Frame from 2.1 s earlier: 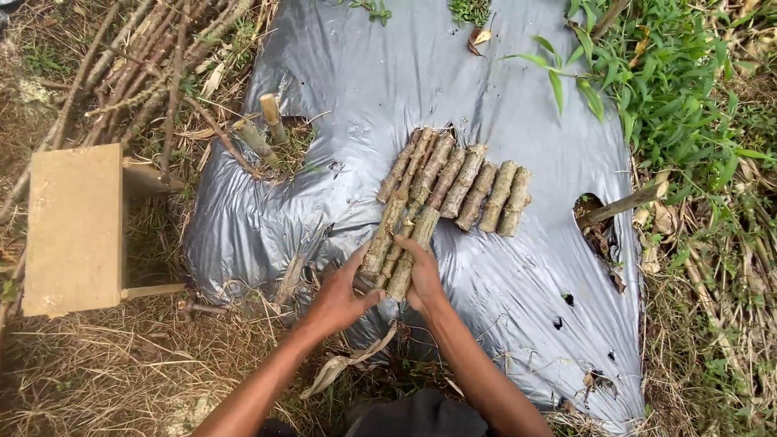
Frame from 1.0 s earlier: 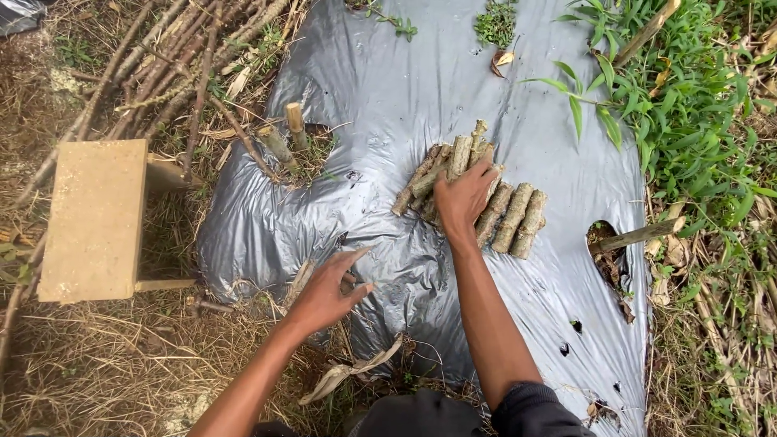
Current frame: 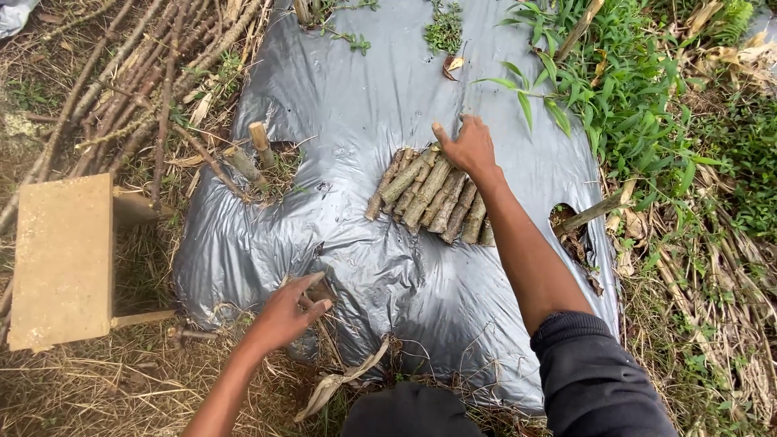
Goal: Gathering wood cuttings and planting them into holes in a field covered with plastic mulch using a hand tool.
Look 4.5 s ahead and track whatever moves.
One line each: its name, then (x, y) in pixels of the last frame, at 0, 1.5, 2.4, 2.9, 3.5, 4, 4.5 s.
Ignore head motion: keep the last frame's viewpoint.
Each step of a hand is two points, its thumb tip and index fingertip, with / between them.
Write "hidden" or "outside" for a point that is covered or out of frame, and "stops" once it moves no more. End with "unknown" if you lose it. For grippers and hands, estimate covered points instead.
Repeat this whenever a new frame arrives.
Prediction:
bunch of short wood cuttings: (426, 186) (419, 194) (390, 164) stops
left hand: (321, 312)/(321, 277) (306, 310)/(302, 276) (172, 375)/(167, 355) (128, 286)/(78, 282) (126, 314)/(78, 282) (144, 318)/(74, 308) outside
right hand: (436, 130)/(460, 118) (399, 167)/(412, 162) (249, 354)/(252, 331) (296, 343)/(290, 333) (256, 314)/(256, 311) (164, 422)/(174, 416) outside

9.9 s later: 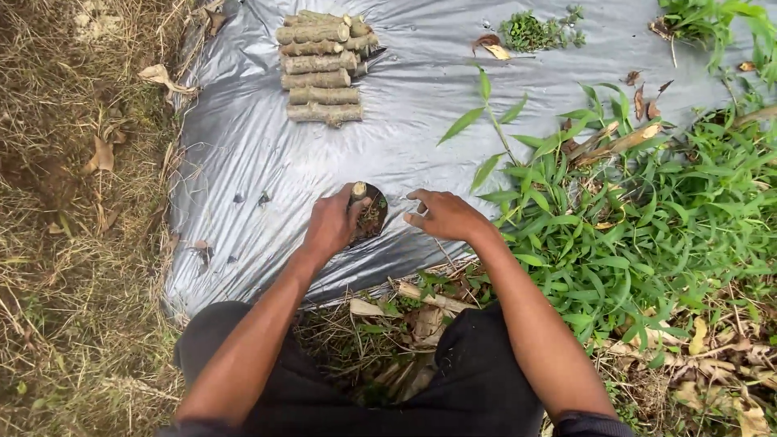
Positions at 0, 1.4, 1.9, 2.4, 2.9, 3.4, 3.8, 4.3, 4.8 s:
cassava stem stump with roots: (357, 200) (357, 205) (356, 202) (360, 197) (361, 201) (363, 233) (363, 220) (366, 224) (358, 238)
left hand: (366, 207)/(360, 197) (384, 195)/(372, 214) (383, 196)/(369, 214) (385, 190)/(367, 209) (381, 191)/(370, 211) (380, 225)/(373, 238) (334, 212)/(357, 231) (359, 203)/(377, 212) (353, 217)/(358, 216)

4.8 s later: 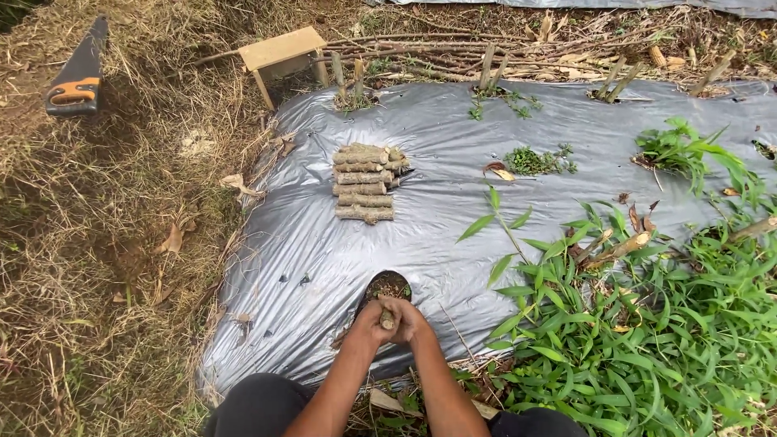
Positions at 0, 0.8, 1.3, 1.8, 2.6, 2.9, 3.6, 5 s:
cassava stem stump with roots: (387, 317) (383, 321) (385, 362) (390, 366) (391, 366) (391, 359) (389, 341) (392, 354)
left hand: (384, 297)/(388, 298) (386, 307)/(392, 312) (390, 346)/(390, 360) (395, 346)/(397, 366) (393, 359)/(403, 374) (391, 353)/(406, 359) (394, 348)/(401, 364) (398, 349)/(397, 360)
right hand: (375, 298)/(377, 308) (370, 314)/(359, 331) (384, 313)/(371, 332) (380, 319)/(374, 324) (386, 330)/(387, 339) (384, 327)/(387, 348) (384, 308)/(401, 304) (388, 309)/(400, 312)

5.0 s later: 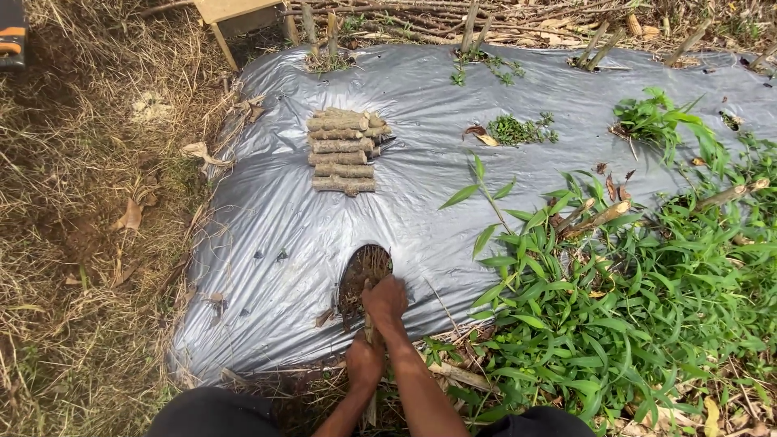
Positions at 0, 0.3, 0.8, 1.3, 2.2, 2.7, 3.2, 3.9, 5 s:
cassava stem stump with roots: (370, 333) (373, 325) (365, 335) (376, 322) (372, 325) (369, 314) (370, 313) (368, 316) (366, 321)
left hand: (377, 327)/(376, 338) (376, 332)/(377, 338) (379, 338)/(376, 340) (386, 319)/(381, 321) (372, 331)/(385, 353) (370, 322)/(381, 340) (373, 320)/(377, 332) (369, 322)/(384, 346) (373, 325)/(380, 353)
right hand: (365, 288)/(378, 290) (376, 289)/(377, 295) (364, 283)/(383, 283) (372, 279)/(378, 265) (408, 310)/(403, 294) (393, 290)/(394, 272) (378, 285)/(391, 278) (387, 273)/(391, 275) (404, 281)/(403, 278)

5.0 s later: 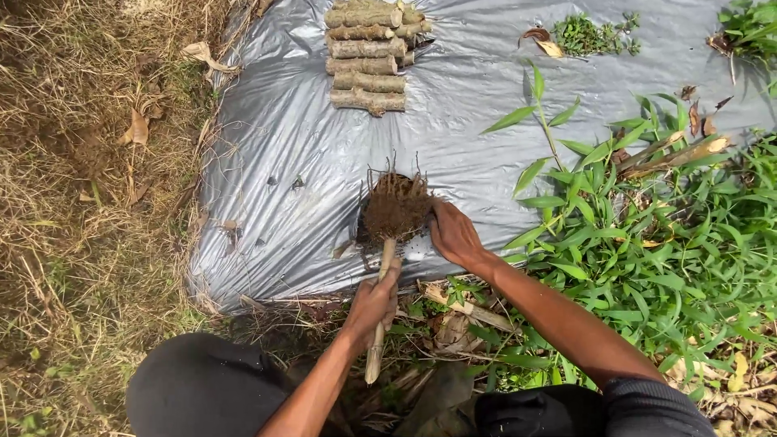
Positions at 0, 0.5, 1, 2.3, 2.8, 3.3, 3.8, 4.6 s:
cassava stem stump with roots: (387, 262) (350, 235) (373, 257) (389, 251) (380, 257) (383, 256) (384, 251) (379, 267)
left hand: (395, 268)/(400, 296) (347, 236)/(363, 276) (380, 272)/(385, 284) (393, 260)/(396, 276) (388, 265)/(387, 275) (389, 265)/(385, 269) (393, 264)/(387, 262) (392, 279)/(380, 276)
right hand: (430, 221)/(430, 217) (407, 264)/(411, 235) (422, 233)/(424, 226) (414, 223)/(430, 204) (401, 223)/(413, 217) (417, 223)/(421, 221) (439, 210)/(442, 203) (413, 51)/(431, 17)

